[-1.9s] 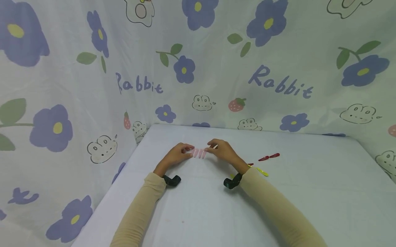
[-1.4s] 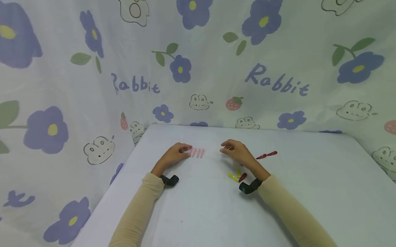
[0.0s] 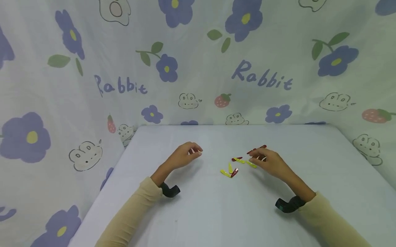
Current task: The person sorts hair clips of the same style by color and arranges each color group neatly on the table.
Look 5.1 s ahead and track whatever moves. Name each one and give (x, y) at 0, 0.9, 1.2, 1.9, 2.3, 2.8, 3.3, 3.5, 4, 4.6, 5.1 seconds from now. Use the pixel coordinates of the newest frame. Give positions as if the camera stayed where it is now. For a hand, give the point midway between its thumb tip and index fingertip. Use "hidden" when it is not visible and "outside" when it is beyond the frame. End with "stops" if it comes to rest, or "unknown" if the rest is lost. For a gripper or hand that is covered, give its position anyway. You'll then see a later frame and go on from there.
yellow hair clip: (225, 174) (225, 174) (227, 175) (226, 175) (222, 173) (216, 173) (197, 167) (191, 164) (177, 162) stops
yellow hair clip: (230, 168) (230, 168) (230, 168) (229, 166) (230, 170) (228, 171) (216, 166) (208, 164) (194, 163) (184, 165) (182, 167)
left hand: (197, 153) (217, 169) (219, 173) (218, 174) (217, 169) (212, 167) (196, 162) (189, 159) (174, 157) stops
right hand: (247, 160) (244, 168) (232, 168) (225, 170) (224, 168) (221, 166) (210, 160) (204, 159) (189, 158) (182, 161) (180, 162)

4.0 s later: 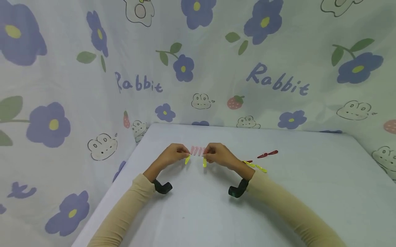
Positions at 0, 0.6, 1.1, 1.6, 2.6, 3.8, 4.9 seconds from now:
yellow hair clip: (205, 163) (195, 164) (193, 165) (193, 164) stops
right hand: (200, 157) (192, 160) (190, 160) (190, 160) (190, 159) (190, 165) (222, 158)

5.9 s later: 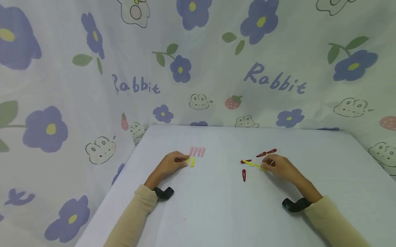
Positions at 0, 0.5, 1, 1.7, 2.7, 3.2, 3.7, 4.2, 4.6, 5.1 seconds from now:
yellow hair clip: (260, 167) (260, 167) (259, 167) (269, 156) (269, 151) (265, 148) (262, 145) (249, 145) (238, 146) (221, 147)
right hand: (260, 166) (262, 170) (264, 171) (272, 157) (269, 147) (264, 143) (259, 141) (246, 140) (236, 142) (217, 144)

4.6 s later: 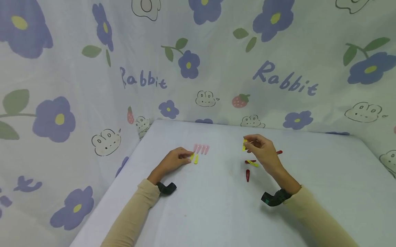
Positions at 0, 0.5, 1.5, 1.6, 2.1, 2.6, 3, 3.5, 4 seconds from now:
yellow hair clip: (244, 145) (226, 145) (205, 160) (204, 160) (202, 160) stops
right hand: (242, 142) (223, 142) (202, 157) (200, 157) (198, 158) stops

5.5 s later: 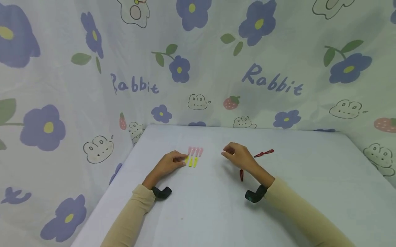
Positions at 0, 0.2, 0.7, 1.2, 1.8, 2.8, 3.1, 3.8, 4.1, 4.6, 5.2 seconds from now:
yellow hair clip: (246, 163) (246, 163) (246, 163) (246, 163) (245, 163) (245, 163) (245, 163) (245, 164) (247, 161) (246, 155) (244, 152)
right hand: (220, 154) (226, 154) (241, 156) (249, 162) (248, 165) (248, 166) (248, 166) (248, 166) (249, 164) (250, 157) (243, 148)

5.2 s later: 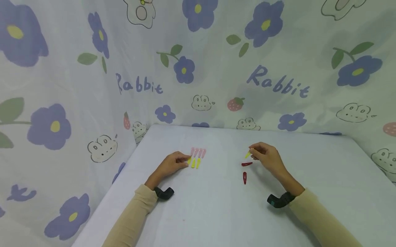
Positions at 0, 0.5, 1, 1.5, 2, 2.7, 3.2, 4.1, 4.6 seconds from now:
yellow hair clip: (248, 154) (240, 153) (227, 153) (217, 154) (209, 158) (205, 161) (202, 164) stops
right hand: (247, 150) (235, 148) (223, 150) (213, 151) (206, 154) (202, 158) (199, 162) stops

